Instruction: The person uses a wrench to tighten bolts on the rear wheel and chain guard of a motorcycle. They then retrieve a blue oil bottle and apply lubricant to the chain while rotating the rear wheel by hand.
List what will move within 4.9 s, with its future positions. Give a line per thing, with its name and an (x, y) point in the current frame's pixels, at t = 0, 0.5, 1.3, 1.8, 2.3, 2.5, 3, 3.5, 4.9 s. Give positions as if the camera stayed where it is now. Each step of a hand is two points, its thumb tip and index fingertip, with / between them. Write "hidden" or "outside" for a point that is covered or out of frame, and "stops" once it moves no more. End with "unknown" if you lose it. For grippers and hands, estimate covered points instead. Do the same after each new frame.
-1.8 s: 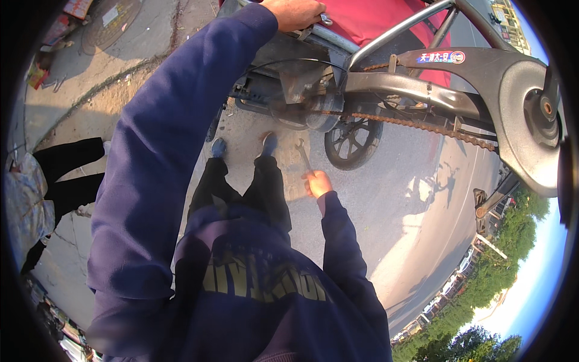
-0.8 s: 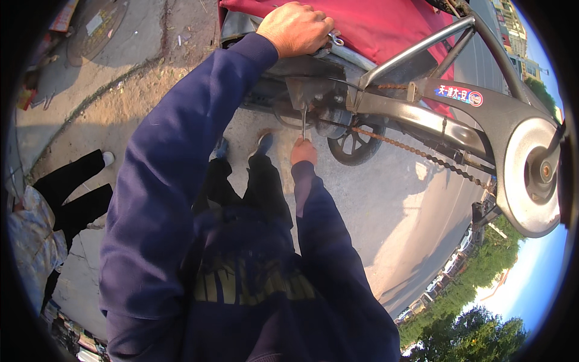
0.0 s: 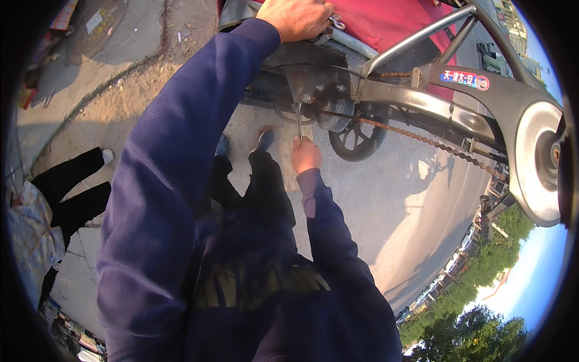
silver open-end wrench: (299, 121) (309, 115) (298, 114) (277, 128) (308, 120) (311, 115) (303, 116) (304, 117) (307, 126)
right hand: (293, 139)/(297, 147) (307, 133)/(310, 140) (287, 121)/(287, 127) (276, 141)/(281, 145) (308, 135)/(312, 138) (312, 130)/(315, 133) (299, 129)/(301, 135) (296, 129)/(296, 137) (300, 140)/(301, 146)

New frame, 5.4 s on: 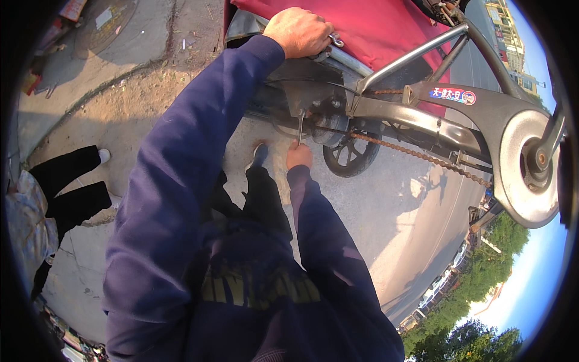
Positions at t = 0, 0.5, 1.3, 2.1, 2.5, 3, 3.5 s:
silver open-end wrench: (300, 129) (301, 132) (300, 133) (296, 122) (298, 126) (294, 119) (255, 176)
left hand: (328, 38)/(316, 34) (327, 39)/(316, 33) (326, 37)/(313, 33) (327, 40)/(315, 33) (326, 41)/(313, 36) (328, 44)/(320, 39) (214, 272)/(215, 271)
right hand: (294, 138)/(296, 148) (295, 143)/(296, 153) (293, 143)/(292, 154) (288, 134)/(288, 142) (287, 137)/(287, 145) (287, 127)/(285, 136) (263, 179)/(265, 183)

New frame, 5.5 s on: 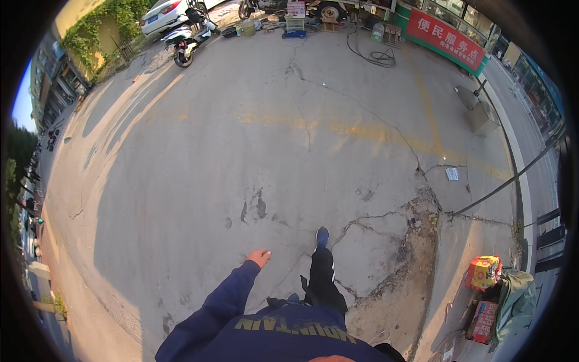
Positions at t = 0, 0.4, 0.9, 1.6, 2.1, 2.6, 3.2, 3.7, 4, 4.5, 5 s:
silver open-end wrench: hidden (368, 212) (345, 126) (299, 67) (292, 44) (293, 43) (292, 45) (290, 45) (290, 45) (290, 45) hidden
left hand: (265, 258)/(265, 259) (238, 222)/(238, 226) (253, 138)/(252, 143) (223, 99)/(222, 104) (231, 53)/(231, 57) (239, 42)/(237, 44) (242, 39)/(242, 41) (243, 34)/(243, 36) (233, 32)/(235, 34) (249, 20)/(249, 22) (250, 13)/(248, 15)
right hand: (360, 339)/(355, 339) (367, 228)/(364, 230) (349, 135)/(346, 138) (302, 74)/(301, 76) (295, 51)/(294, 52) (294, 51)/(293, 53) (291, 50)/(291, 53) (287, 49)/(288, 51) (289, 35)/(288, 36) (285, 25)/(285, 26) (287, 22)/(289, 23)

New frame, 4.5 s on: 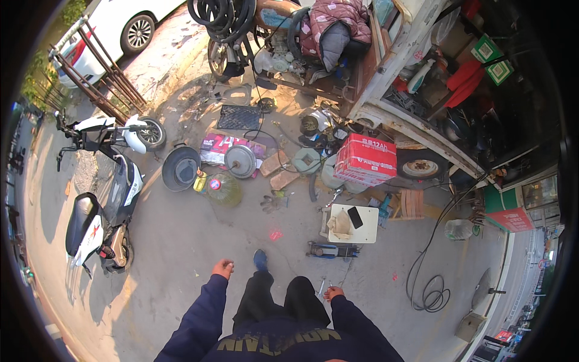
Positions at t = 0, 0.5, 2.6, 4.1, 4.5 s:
blue oil bottle: hidden hidden (309, 104) outside outside
left hand: (231, 263)/(232, 264) (225, 193)/(219, 194) unknown
right hand: (327, 287)/(326, 287) (335, 243)/(336, 244) (304, 102)/(312, 108) outside outside

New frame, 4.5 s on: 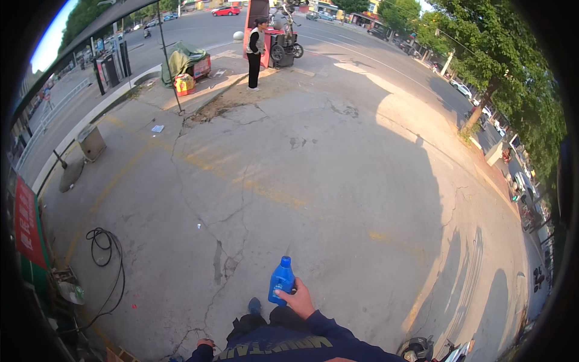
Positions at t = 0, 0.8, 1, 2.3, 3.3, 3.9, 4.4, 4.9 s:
blue oil bottle: (281, 282) (304, 140) (316, 132) (324, 70) (305, 54) (292, 47) (291, 49) (286, 45)
left hand: (212, 338)/(213, 343) (225, 197)/(226, 198) (236, 178)/(237, 179) (293, 67)/(292, 70) (289, 29)/(292, 29) (291, 27)/(292, 25) (279, 50)/(278, 50) (269, 48)/(267, 49)
right hand: (275, 291)/(283, 280) (301, 143)/(309, 143) (310, 133)/(319, 135) (321, 70)/(325, 70) (304, 53)/(306, 54) (290, 47)/(292, 47) (291, 49)/(293, 49) (286, 46)/(287, 45)

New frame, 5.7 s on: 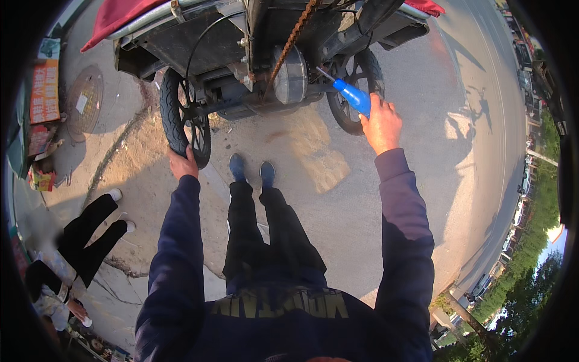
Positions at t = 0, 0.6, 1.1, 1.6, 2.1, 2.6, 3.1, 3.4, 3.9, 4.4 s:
blue oil bottle: (355, 98) (355, 86) (352, 82) (352, 81) (350, 77) (353, 82) stops
black spoked tricycle wheel: (185, 118) (186, 118) (183, 121) (185, 120) (175, 124) (185, 119) (182, 121) (182, 122) (186, 120) (177, 125)
left hand: (189, 145)/(168, 144) (182, 128)/(166, 134) (182, 142)/(172, 136) (175, 118)/(155, 117) (162, 174)/(164, 180) (182, 129)/(165, 135) (152, 128)/(155, 132) (172, 120)/(155, 125) (175, 127)/(169, 123) (206, 199)/(193, 190)
right hand: (365, 117)/(373, 96) (370, 101)/(372, 80) (371, 96)/(371, 77) (370, 95)/(371, 75) (371, 90)/(370, 72) (369, 91)/(368, 73) (374, 94)/(374, 74) (368, 89)/(368, 70) stops

